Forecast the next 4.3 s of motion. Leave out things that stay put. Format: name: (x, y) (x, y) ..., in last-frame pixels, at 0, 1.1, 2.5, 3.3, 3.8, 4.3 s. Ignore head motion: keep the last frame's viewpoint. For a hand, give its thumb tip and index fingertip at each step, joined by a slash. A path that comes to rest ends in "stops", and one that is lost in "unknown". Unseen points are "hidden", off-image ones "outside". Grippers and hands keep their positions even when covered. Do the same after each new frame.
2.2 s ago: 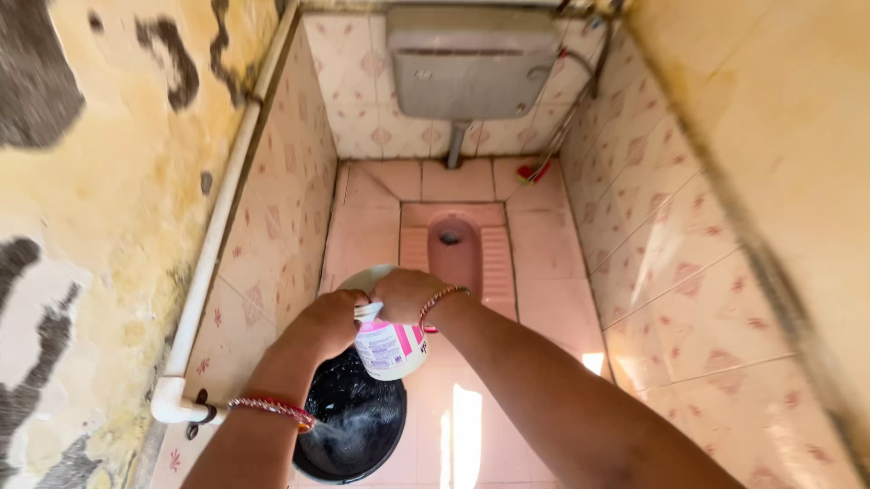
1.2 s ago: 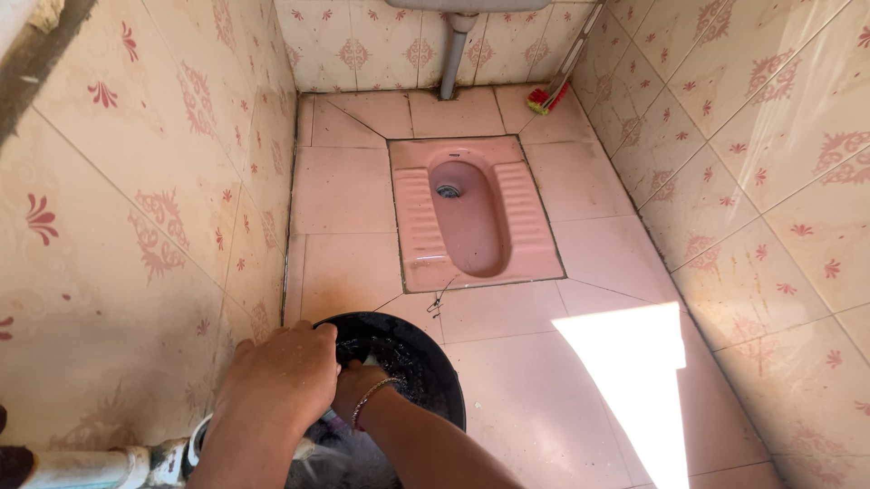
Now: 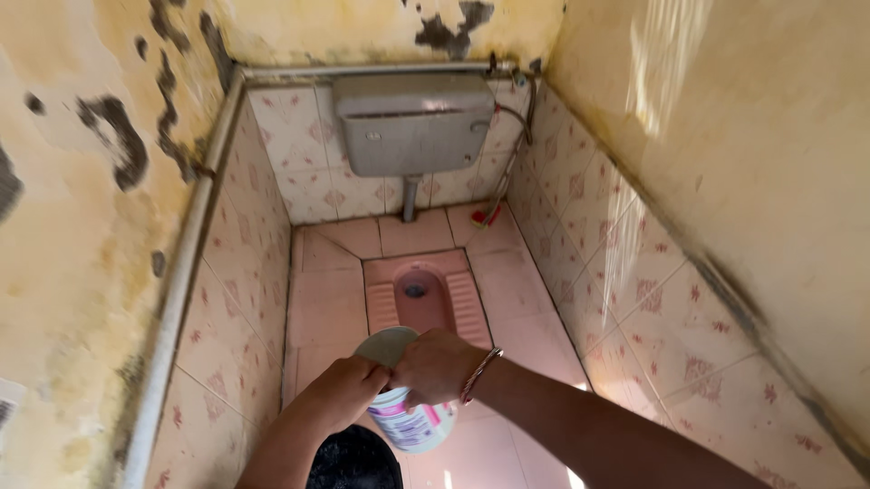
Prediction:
white plastic tub with pink label: (406, 398) (330, 320) (329, 111) (392, 244) (429, 68) (439, 148)
left hand: (385, 369)/(383, 388) (308, 325)/(318, 315) (283, 76)/(305, 74) (369, 206)/(365, 205) (401, 34)/(396, 22) (412, 120)/(417, 113)
right hand: (413, 411)/(406, 390) (341, 332)/(339, 316) (323, 101)/(317, 82) (372, 199)/(377, 201) (413, 32)/(417, 29) (435, 120)/(437, 113)

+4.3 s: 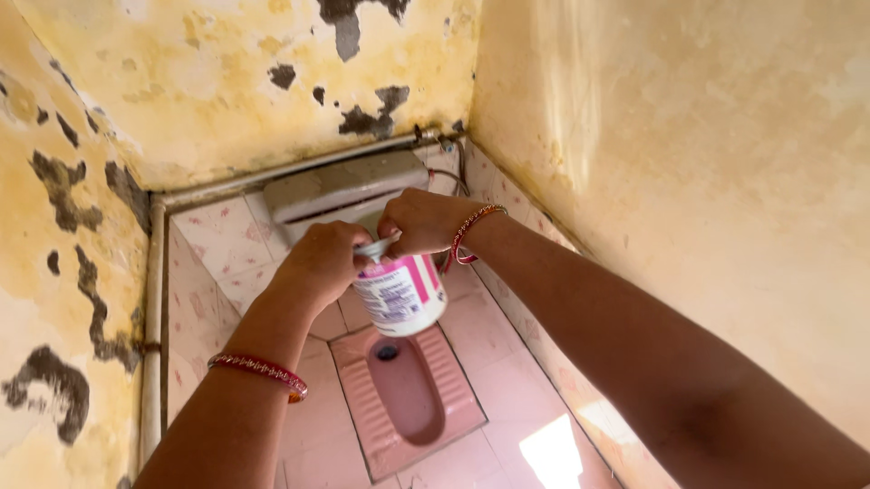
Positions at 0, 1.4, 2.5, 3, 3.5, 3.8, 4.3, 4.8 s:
white plastic tub with pink label: (398, 281) (516, 473) outside outside outside outside outside outside
left hand: (369, 262)/(371, 250) (410, 438)/(413, 436) outside outside outside outside outside outside
right hand: (391, 260)/(390, 245) (499, 465)/(483, 438) outside outside outside outside outside outside

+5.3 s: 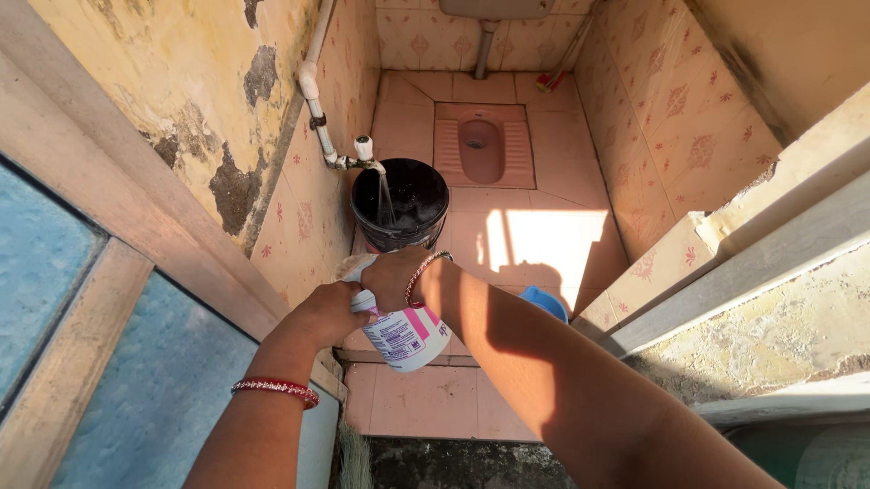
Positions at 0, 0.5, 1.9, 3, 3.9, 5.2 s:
white plastic tub with pink label: (400, 319) (439, 323) (601, 434) (592, 283) (618, 186) (627, 117)
left hand: (374, 321)/(363, 294) (418, 315)/(419, 305) (565, 406)/(564, 389) (553, 246)/(543, 238) (613, 147)/(632, 142) (654, 65)/(663, 61)
right hand: (387, 312)/(381, 294) (445, 322)/(445, 307) (585, 415)/(589, 400) (571, 253)/(565, 232) (638, 150)/(635, 163) (664, 89)/(663, 101)

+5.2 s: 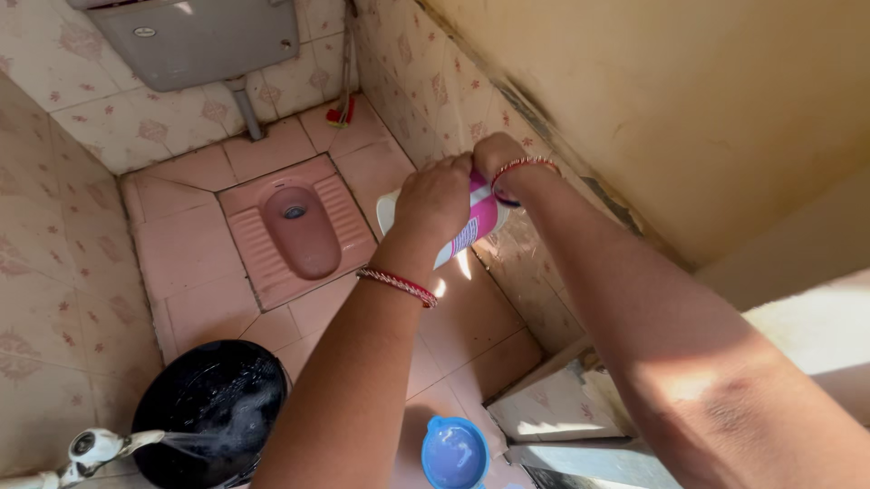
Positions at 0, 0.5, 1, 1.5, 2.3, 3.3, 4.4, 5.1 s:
white plastic tub with pink label: (455, 220) (320, 277) (231, 405) (262, 417) (259, 392) (392, 363) (322, 396) (237, 322)
left hand: (461, 178)/(469, 162) (302, 269)/(273, 216) (205, 381)/(202, 361) (253, 410)/(238, 377) (255, 421)/(250, 403) (361, 378)/(373, 366) (263, 419)/(290, 397) (186, 346)/(182, 316)
right hand: (482, 156)/(486, 166) (303, 244)/(308, 232) (216, 369)/(216, 361) (258, 408)/(247, 380) (261, 410)/(265, 408) (406, 380)/(396, 367) (324, 400)/(306, 394) (235, 321)/(219, 303)

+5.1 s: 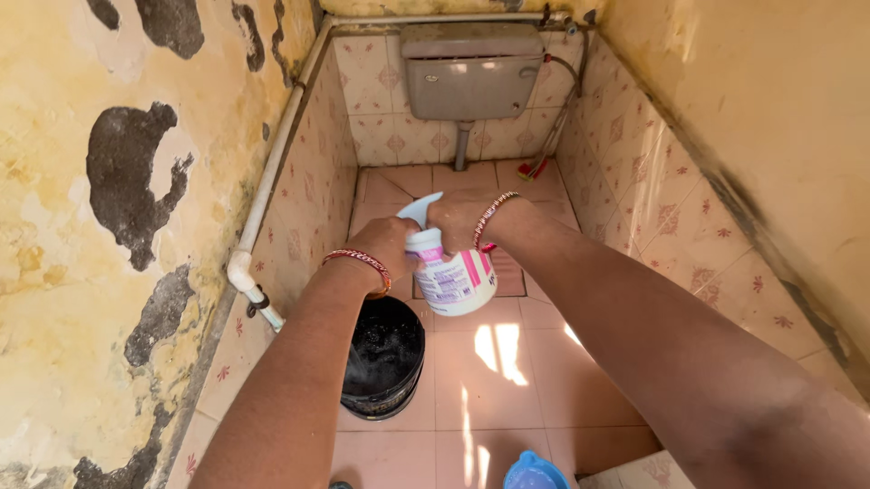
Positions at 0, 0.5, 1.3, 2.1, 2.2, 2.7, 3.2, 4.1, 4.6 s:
white plastic tub with pink label: (451, 265) (536, 284) (460, 177) (602, 267) (611, 230) (574, 169) (521, 284) (391, 367) hidden
left hand: (414, 266)/(416, 245) (455, 228)/(477, 231) (429, 157)/(443, 161) (527, 240)/(549, 235) (552, 217)/(573, 202) (547, 150)/(553, 132) (495, 253)/(499, 251) (391, 332)/(392, 310) (389, 364)/(384, 348)
right hand: (453, 262)/(443, 246) (526, 264)/(522, 255) (452, 165)/(459, 166) (566, 236)/(569, 225) (575, 197)/(578, 186) (557, 149)/(565, 143) (506, 242)/(509, 246) (388, 347)/(397, 328) (394, 368)/(396, 361)

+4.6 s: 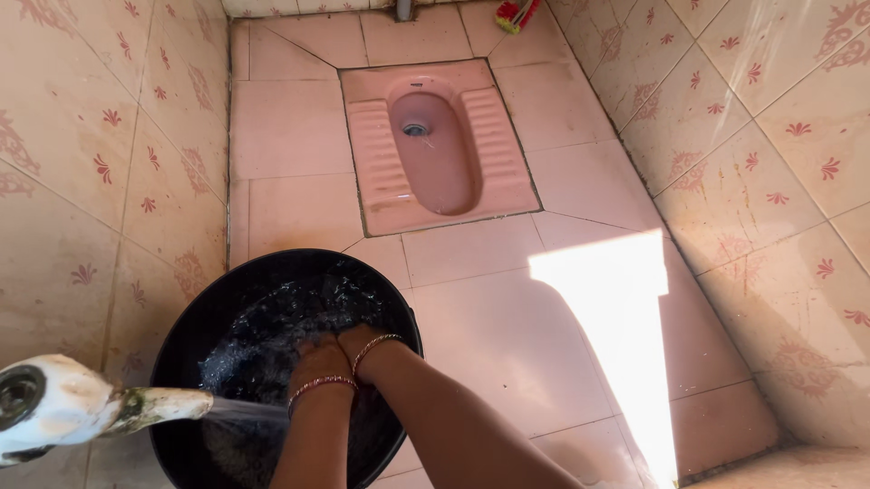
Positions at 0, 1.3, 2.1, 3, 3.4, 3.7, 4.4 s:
white plastic tub with pink label: hidden (606, 272) outside outside outside outside outside
left hand: (337, 366)/(322, 338) (556, 299)/(553, 251) outside outside outside outside outside
right hand: (346, 362)/(348, 348) (697, 301)/(629, 253) outside outside outside outside outside

